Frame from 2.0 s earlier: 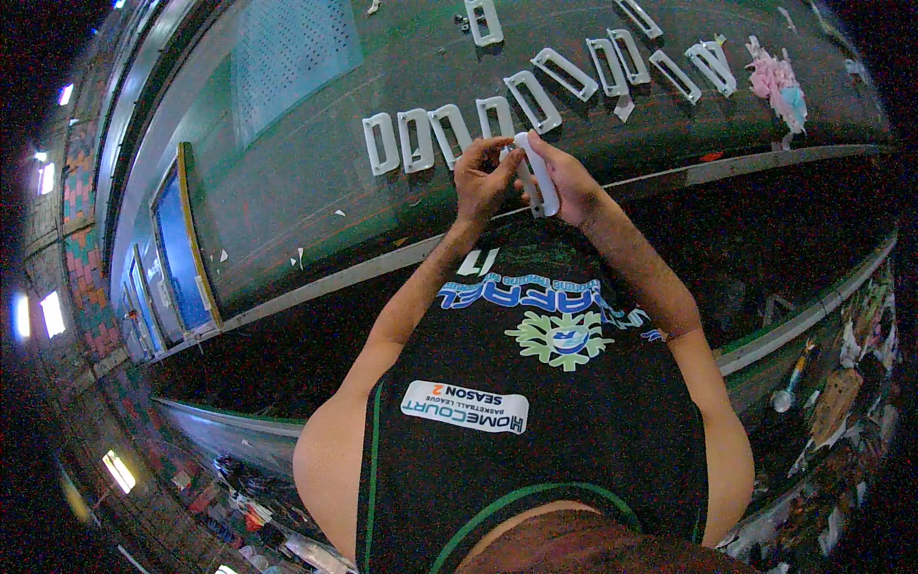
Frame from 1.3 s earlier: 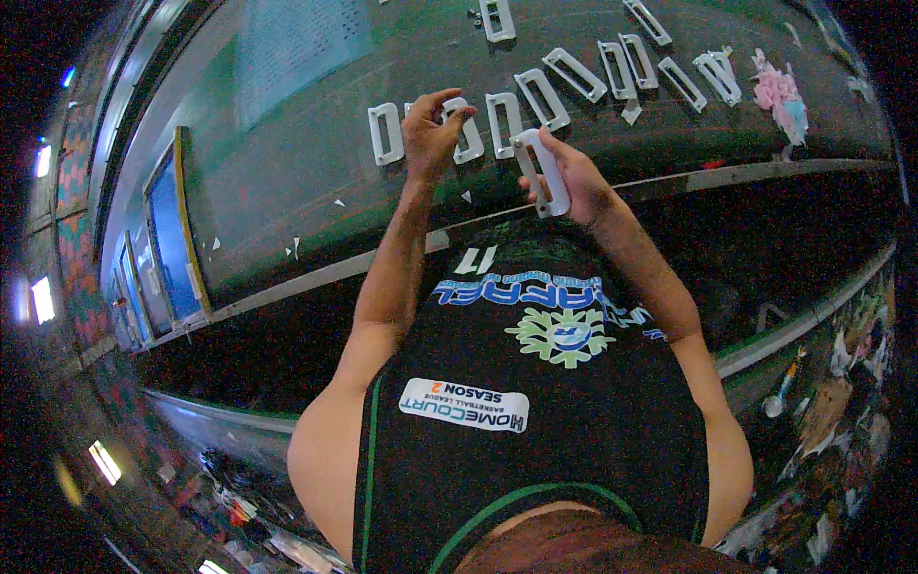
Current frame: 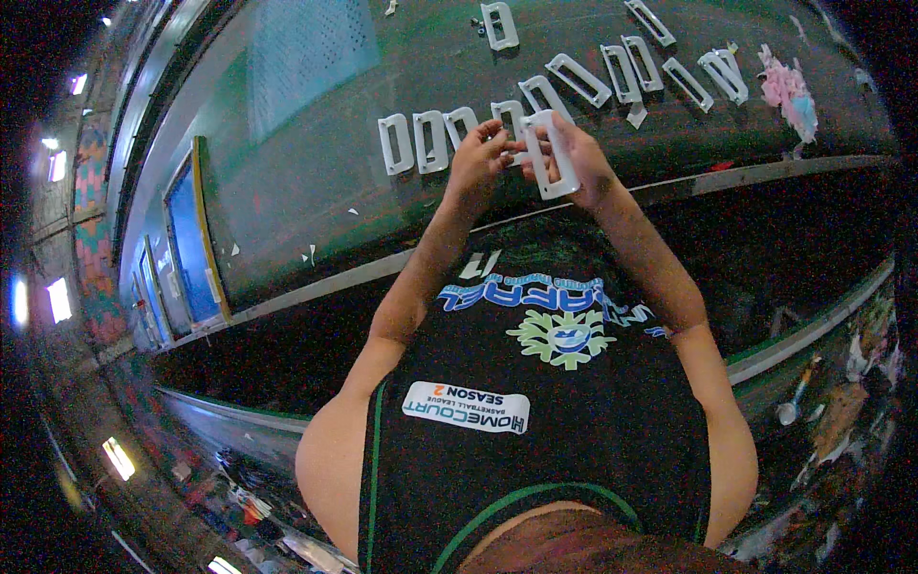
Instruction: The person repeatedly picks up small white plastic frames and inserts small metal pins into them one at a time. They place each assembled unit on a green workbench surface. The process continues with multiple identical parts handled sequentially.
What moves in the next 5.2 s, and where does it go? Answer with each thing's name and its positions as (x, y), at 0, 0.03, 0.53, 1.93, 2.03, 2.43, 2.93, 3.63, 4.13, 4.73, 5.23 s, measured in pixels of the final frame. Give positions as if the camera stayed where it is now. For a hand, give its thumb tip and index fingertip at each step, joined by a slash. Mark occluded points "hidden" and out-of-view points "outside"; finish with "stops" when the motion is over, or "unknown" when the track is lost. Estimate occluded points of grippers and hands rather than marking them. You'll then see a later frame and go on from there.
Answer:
white plastic frame: (551, 154) (552, 148) (557, 131) (560, 138) (559, 146) (557, 129) (562, 120) (554, 124) (548, 125) (544, 132) (542, 135)
left hand: (506, 136)/(506, 127) (504, 133)/(506, 125) (496, 145)/(508, 144) (511, 139)/(517, 136) (512, 138)/(517, 137) (512, 145)/(513, 144) (494, 141)/(498, 139) (513, 153)/(514, 139) (527, 172)/(536, 155) (522, 169)/(524, 160) (517, 177)/(530, 160)
right hand: (555, 114)/(524, 132) (560, 108)/(525, 124) (560, 125)/(540, 129) (523, 164)/(519, 142) (526, 171)/(523, 144) (533, 149)/(523, 150) (541, 134)/(535, 138) (553, 124)/(536, 138) (543, 128)/(538, 138) stops

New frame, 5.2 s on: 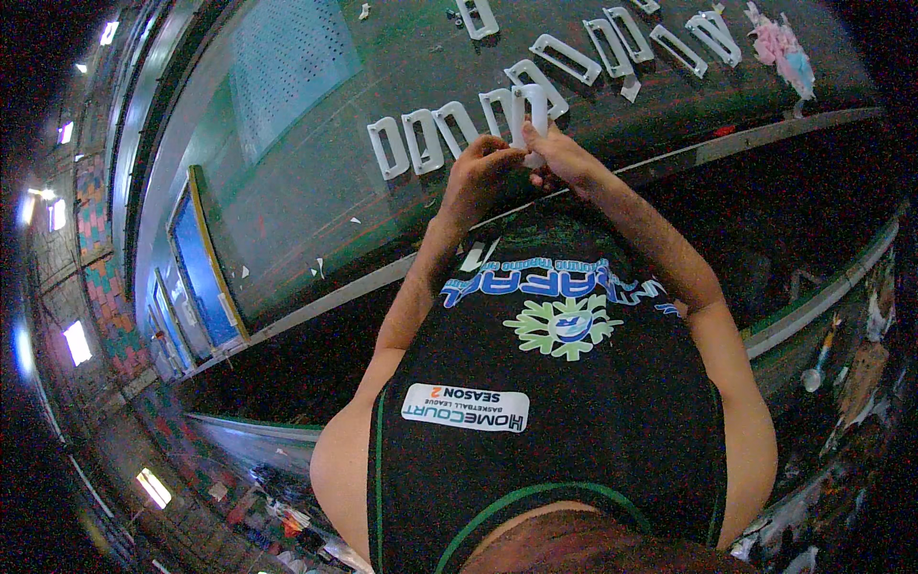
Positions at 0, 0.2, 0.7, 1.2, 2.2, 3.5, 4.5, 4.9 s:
white plastic frame: (531, 123) (531, 124) (531, 122) (529, 121) (527, 120) (520, 116) (535, 106) (525, 98)
left hand: (511, 169)/(521, 151) (511, 176)/(525, 153) (514, 171)/(524, 149) (514, 172)/(518, 151) (515, 173)/(523, 155) (488, 125)/(466, 98) (525, 159)/(526, 141) (530, 152)/(537, 137)
right hand: (524, 119)/(522, 124) (522, 121)/(521, 128) (523, 117)/(524, 122) (522, 122)/(521, 121) (521, 115)/(519, 117) (524, 116)/(526, 120) (533, 115)/(538, 106) (532, 113)/(532, 113)

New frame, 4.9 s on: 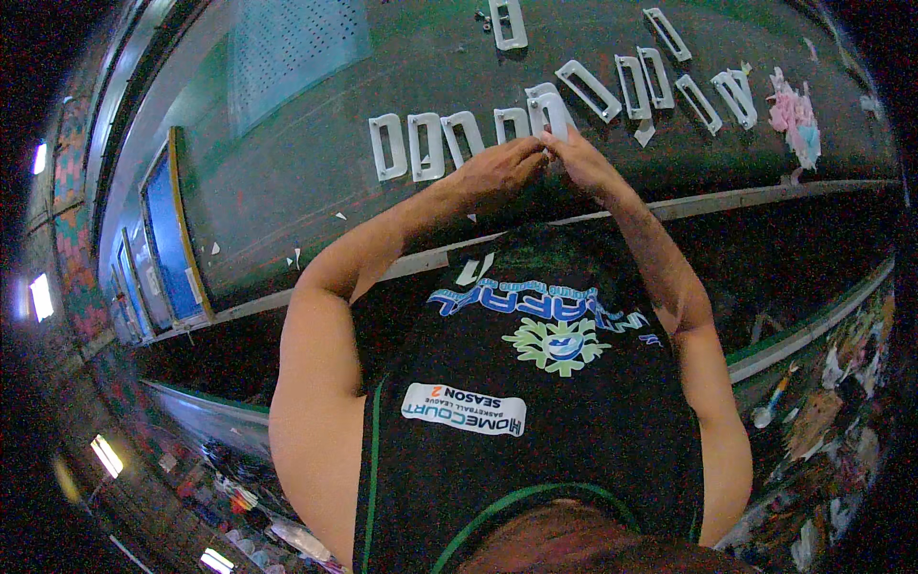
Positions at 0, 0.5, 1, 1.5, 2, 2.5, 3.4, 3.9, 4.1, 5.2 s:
white plastic frame: (549, 123) (556, 27) outside (571, 28) stops
white plastic frame: (508, 23) (508, 23) (513, 10) (516, 21) (557, 35) (581, 36) (552, 72) (547, 75) (561, 58) (546, 60)
small metal pins: (483, 22) (483, 22) (487, 8) (472, 17) (469, 16) (478, 28) (498, 56) (509, 66) (511, 71) hidden
left hand: (534, 170)/(543, 157) (478, 31)/(469, 6) (497, 14)/(490, 1) (475, 16)/(469, 6) (477, 6)/(472, 3) (510, 22)/(506, 15) (485, 45)/(497, 47) (499, 56)/(513, 47) (508, 60)/(521, 52) (527, 79)/(537, 72)
right hand: (543, 133)/(540, 131) (548, 40)/(562, 36) (527, 16)/(547, 11) (530, 29)/(541, 28) (566, 39)/(553, 23) (592, 40)/(582, 23) (559, 48)/(543, 62) (545, 59)/(537, 70) (545, 64)/(552, 62) (539, 82)/(539, 65)

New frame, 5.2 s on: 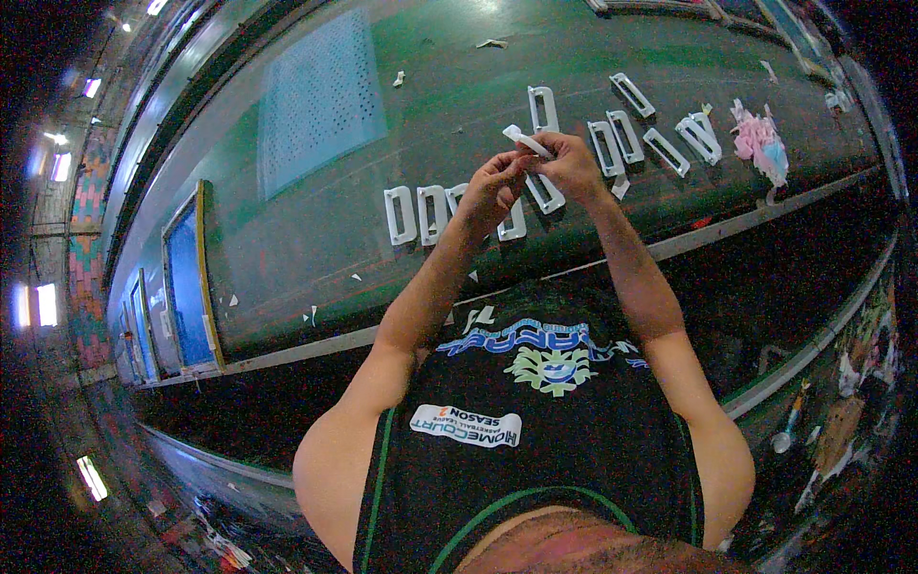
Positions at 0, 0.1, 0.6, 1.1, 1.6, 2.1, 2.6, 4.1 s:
white plastic frame: (529, 143) (531, 143) (535, 166) (529, 168) (524, 167) (525, 170) (521, 179) (539, 190)
left hand: (514, 162)/(522, 155) (510, 160)/(519, 153) (499, 145)/(512, 146) (499, 154)/(505, 145) (499, 162)/(507, 156) (508, 164)/(513, 159) (500, 168)/(505, 164) (489, 171)/(504, 171)
right hand: (524, 163)/(523, 148) (523, 156)/(524, 146) (535, 145)/(528, 158) (526, 153)/(523, 155) (523, 162)/(521, 163) (521, 166)/(517, 159) (516, 182)/(512, 162) (551, 161)/(527, 178)

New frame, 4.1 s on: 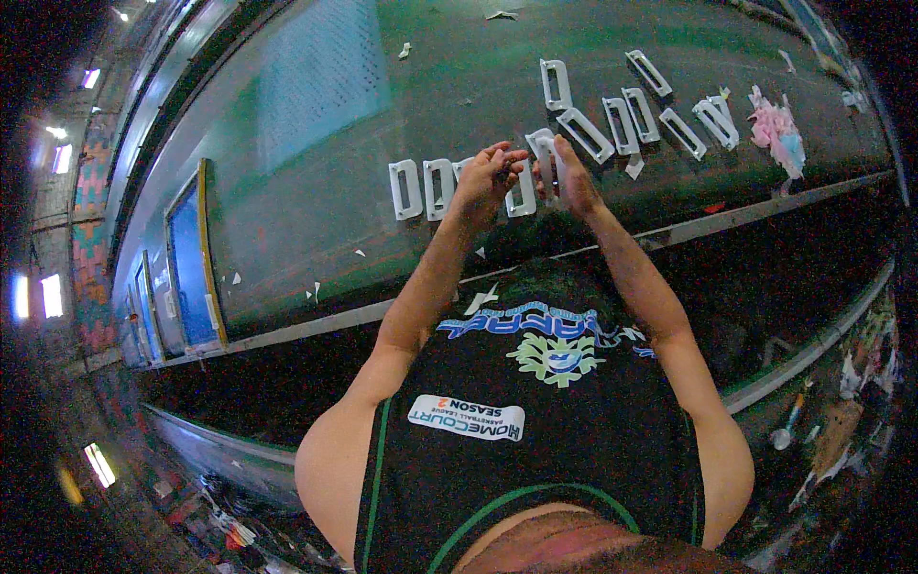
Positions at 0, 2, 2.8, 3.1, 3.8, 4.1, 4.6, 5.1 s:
white plastic frame: (548, 166) (541, 201) (555, 191) (558, 190) (554, 186) (555, 188) (559, 177) (563, 173)
small metal pins: (506, 166) hidden hidden hidden hidden hidden (502, 184) (506, 189)
left hand: (497, 145)/(513, 145) (520, 180)/(513, 175) (503, 155)/(489, 128) (509, 149)/(494, 123) (529, 172)/(518, 156) (532, 169)/(530, 162) (500, 178)/(507, 164) (499, 175)/(516, 183)
right hand: (561, 137)/(536, 153) (529, 157)/(517, 188) (544, 150)/(528, 175) (550, 148)/(532, 170) (553, 145)/(533, 168) (548, 148)/(531, 172) (560, 154)/(542, 161) (571, 155)/(549, 154)

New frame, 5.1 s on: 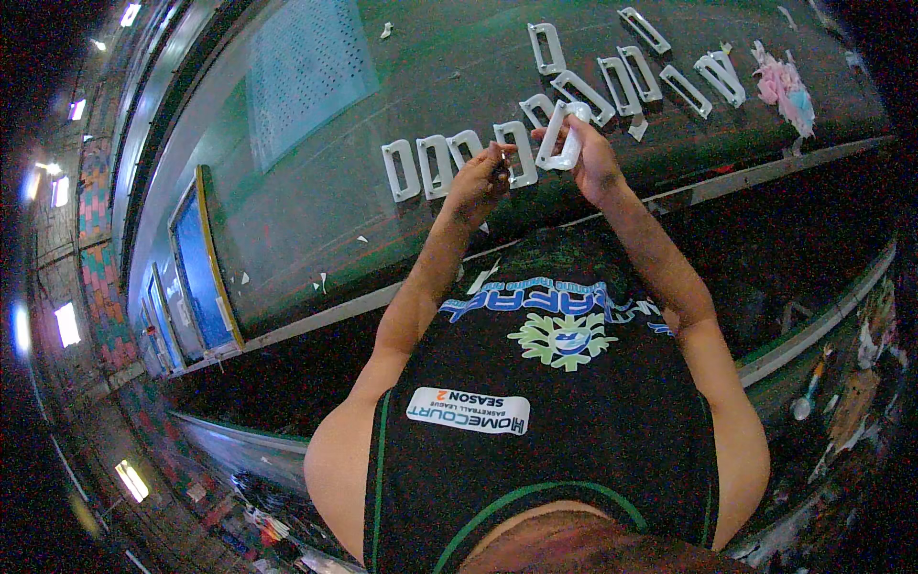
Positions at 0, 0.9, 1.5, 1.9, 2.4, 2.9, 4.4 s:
white plastic frame: (562, 136) (551, 130) (562, 141) (561, 139) (563, 128) (560, 131) (546, 145)
left hand: (494, 145)/(514, 151) (520, 158)/(524, 152) (521, 159)/(522, 144) (516, 155)/(518, 145) (499, 149)/(498, 139) (491, 155)/(496, 151) (525, 187)/(535, 167)
right hand: (568, 117)/(546, 118) (553, 123)/(547, 125) (545, 154)/(534, 142) (536, 157)/(526, 135) (552, 137)/(548, 129) (554, 134)/(547, 129) (540, 145)/(536, 145)

